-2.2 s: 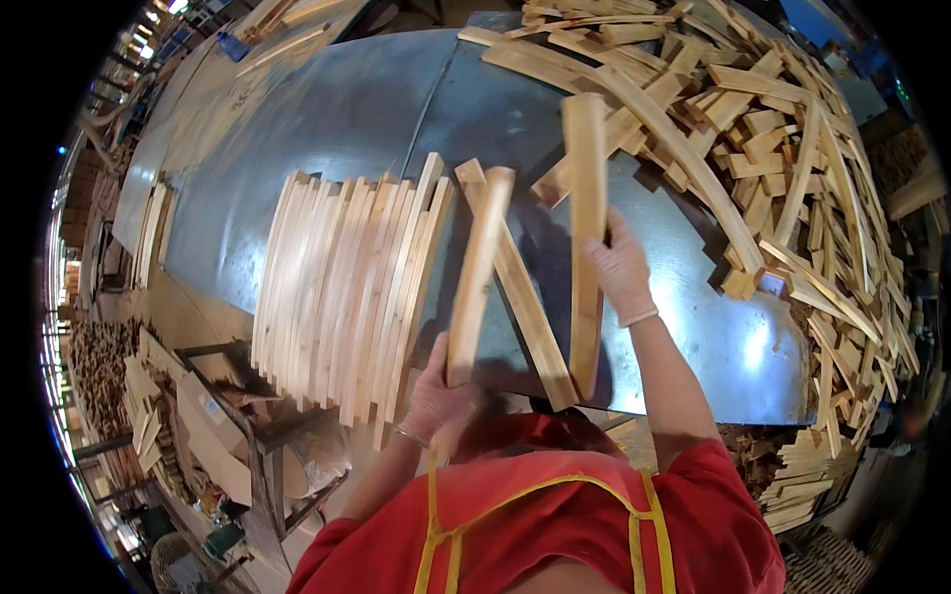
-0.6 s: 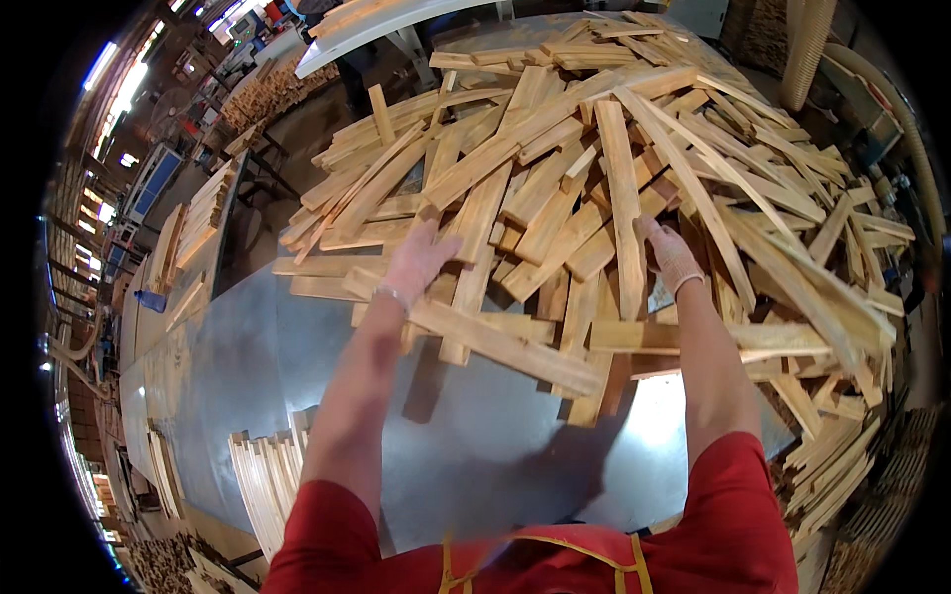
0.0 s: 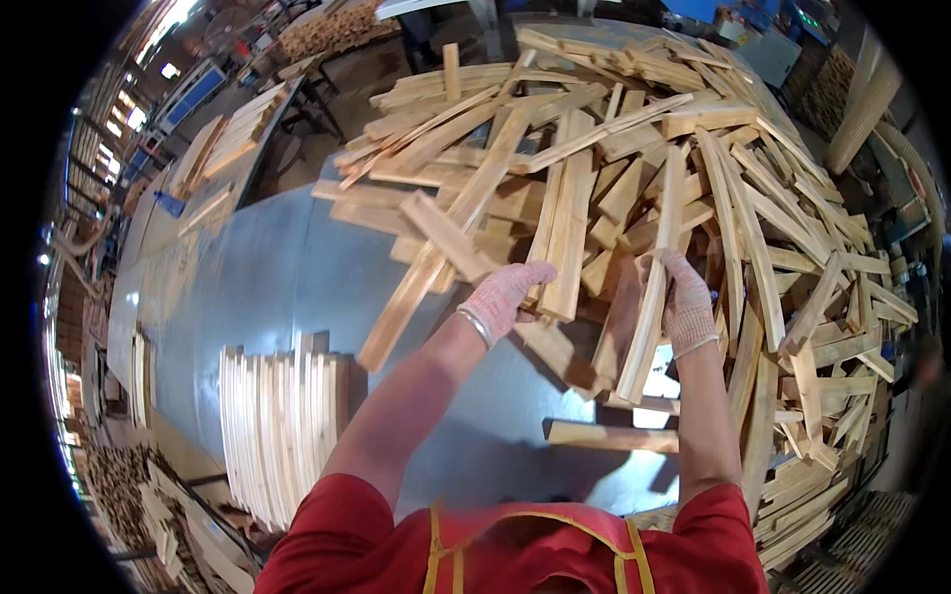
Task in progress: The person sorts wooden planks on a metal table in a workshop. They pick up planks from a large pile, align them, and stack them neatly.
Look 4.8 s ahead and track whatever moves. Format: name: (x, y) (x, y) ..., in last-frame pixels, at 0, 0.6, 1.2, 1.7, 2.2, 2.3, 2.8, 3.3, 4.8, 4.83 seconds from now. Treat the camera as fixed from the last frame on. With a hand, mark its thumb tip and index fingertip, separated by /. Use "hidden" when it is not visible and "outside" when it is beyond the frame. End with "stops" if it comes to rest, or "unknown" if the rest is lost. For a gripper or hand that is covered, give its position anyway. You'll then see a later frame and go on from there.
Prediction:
wooden plank: (655, 275) (420, 489) hidden hidden hidden hidden hidden hidden hidden hidden
pair of wooden planks: (563, 215) (390, 471) (346, 449) hidden hidden hidden hidden hidden hidden hidden
long wooden plank: (490, 282) (490, 282) (488, 273) (541, 266) (485, 403) (447, 420) hidden hidden hidden hidden
pair of wooden planks: (443, 241) (443, 241) (443, 241) (479, 173) (452, 382) (434, 410) hidden hidden hidden hidden
bunch of wooden planks: hidden hidden hidden hidden (733, 392) (733, 392) (733, 392) (719, 409) (381, 469) (383, 469)
left hand: (552, 271)/(548, 278) (399, 562)/(380, 548) (388, 419)/(355, 388) (451, 277)/(426, 234) (442, 500)/(428, 461) (436, 531)/(421, 500) (481, 501)/(467, 461) (681, 425)/(661, 381) (418, 482)/(400, 472) (414, 478)/(397, 469)
right hand: (664, 252)/(657, 252) (439, 473)/(452, 449) (498, 321)/(513, 274) (536, 308)/(556, 271) (470, 451)/(486, 418) (441, 478)/(461, 447) (650, 404)/(677, 377) (691, 423)/(699, 397) (392, 356)/(393, 337) (401, 366)/(402, 343)

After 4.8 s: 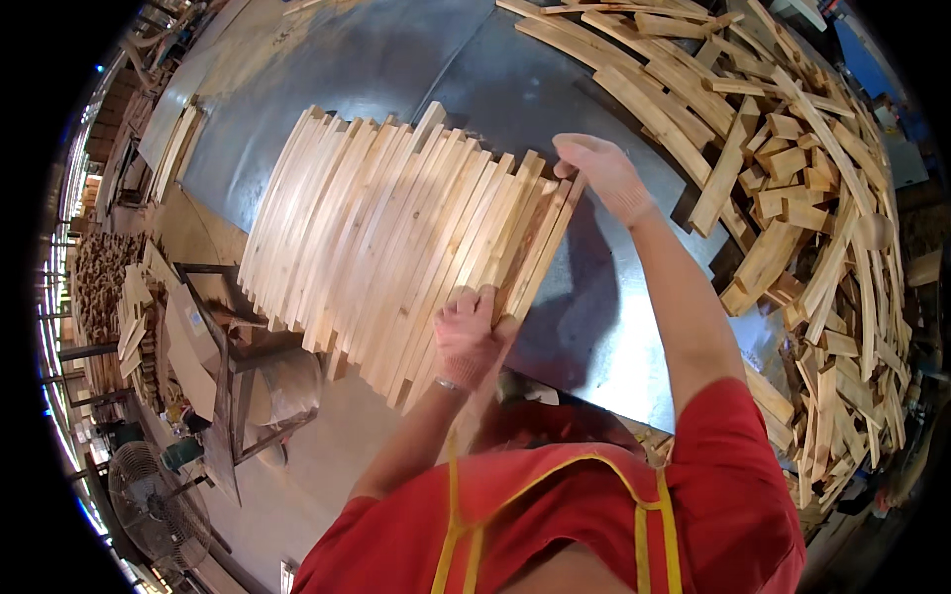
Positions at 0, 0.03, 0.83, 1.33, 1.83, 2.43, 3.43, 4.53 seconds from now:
pair of wooden planks: hidden hidden (693, 341) (614, 296) (540, 279) hidden hidden hidden
pair of wooden planks: (832, 256) (832, 256) (832, 256) (832, 256) (832, 256) (821, 284) (579, 321) hidden
bunch of wooden planks: hidden hidden (764, 258) (764, 258) (764, 258) (764, 258) (769, 264) (592, 304)
left hand: (509, 317)/(492, 299) (507, 311)/(490, 295) (572, 359)/(574, 305) (533, 347)/(531, 322) (575, 320)/(574, 271) (693, 262)/(688, 221) (603, 267)/(595, 219) (599, 401)/(594, 354)
right hand: (568, 164)/(562, 151) (582, 175)/(576, 159) (675, 368)/(698, 316) (604, 307)/(620, 293) (745, 248)/(749, 237) (810, 296)/(815, 285) (723, 307)/(729, 295) (565, 349)/(572, 317)

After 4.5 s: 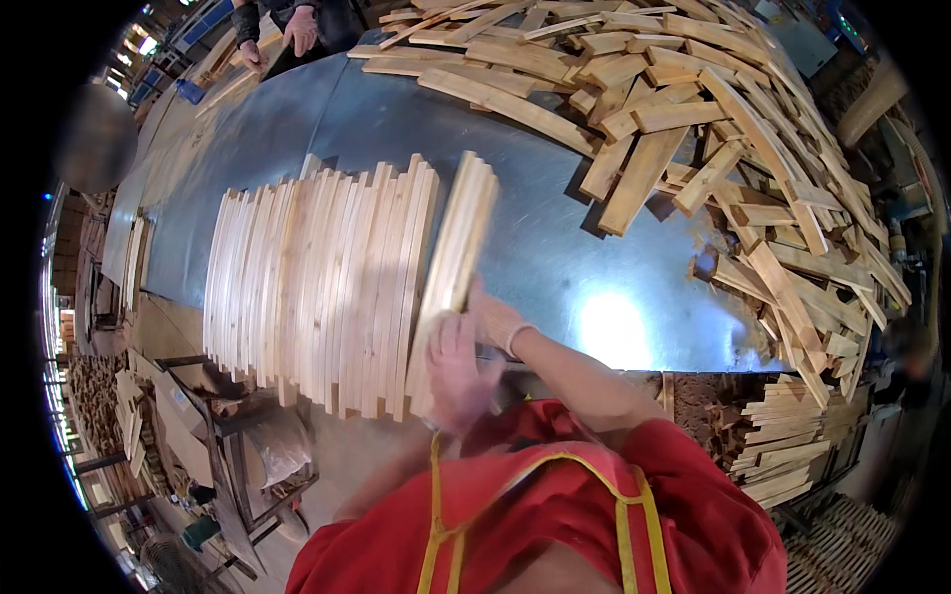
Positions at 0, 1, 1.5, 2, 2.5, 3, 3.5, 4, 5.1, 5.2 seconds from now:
pair of wide wooden planks: (632, 171) (590, 273) (495, 275) (510, 271) hidden hidden hidden hidden hidden hidden
wooden plank: (788, 301) (788, 301) (788, 301) (771, 286) (755, 352) (690, 299) (525, 286) (482, 274) hidden hidden
wooden plank: hidden hidden hidden hidden hidden (839, 314) (545, 287) (494, 264) hidden hidden
wooden plank: hidden hidden hidden hidden hidden hidden (702, 176) (697, 163) (471, 328) (470, 327)
left hand: (497, 360)/(467, 315) (530, 387)/(525, 385) (478, 402)/(454, 364) (574, 342)/(590, 288) (654, 334)/(671, 301) (592, 386)/(596, 338) (531, 391)/(507, 362) (486, 323)/(471, 282) (434, 448)/(441, 444) (434, 432)/(449, 426)
right hand: (456, 326)/(459, 299) (576, 329)/(582, 313) (472, 363)/(496, 329) (756, 293)/(776, 256) (743, 341)/(754, 324) (814, 314)/(816, 305) (532, 390)/(538, 375) (675, 191)/(674, 201) (487, 392)/(498, 367) (478, 360)/(486, 345)

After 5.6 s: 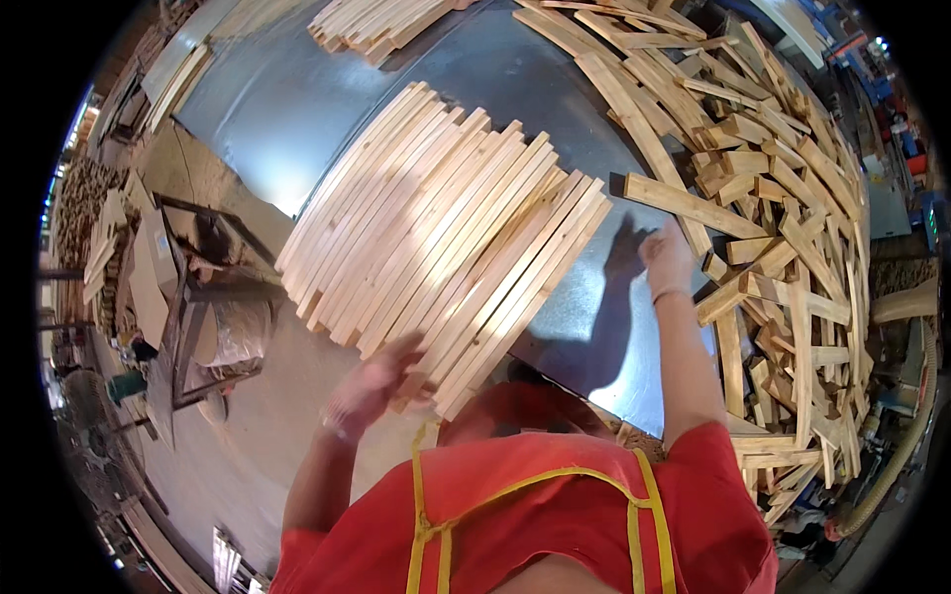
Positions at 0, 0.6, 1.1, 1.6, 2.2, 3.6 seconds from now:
wooden plank: (695, 208) (666, 260) (551, 287) (551, 287) hidden hidden
wooden plank: hidden hidden (732, 394) (745, 399) (770, 386) hidden
left hand: (421, 372)/(431, 347) (395, 276)/(374, 235) (483, 375)/(482, 336) (588, 346)/(601, 308) (645, 323)/(656, 299) (698, 423)/(730, 404)
right hand: (654, 227)/(651, 227) (608, 320)/(612, 308) (630, 297)/(642, 296) (720, 304)/(713, 301) (731, 392)/(733, 381) (720, 520)/(721, 524)

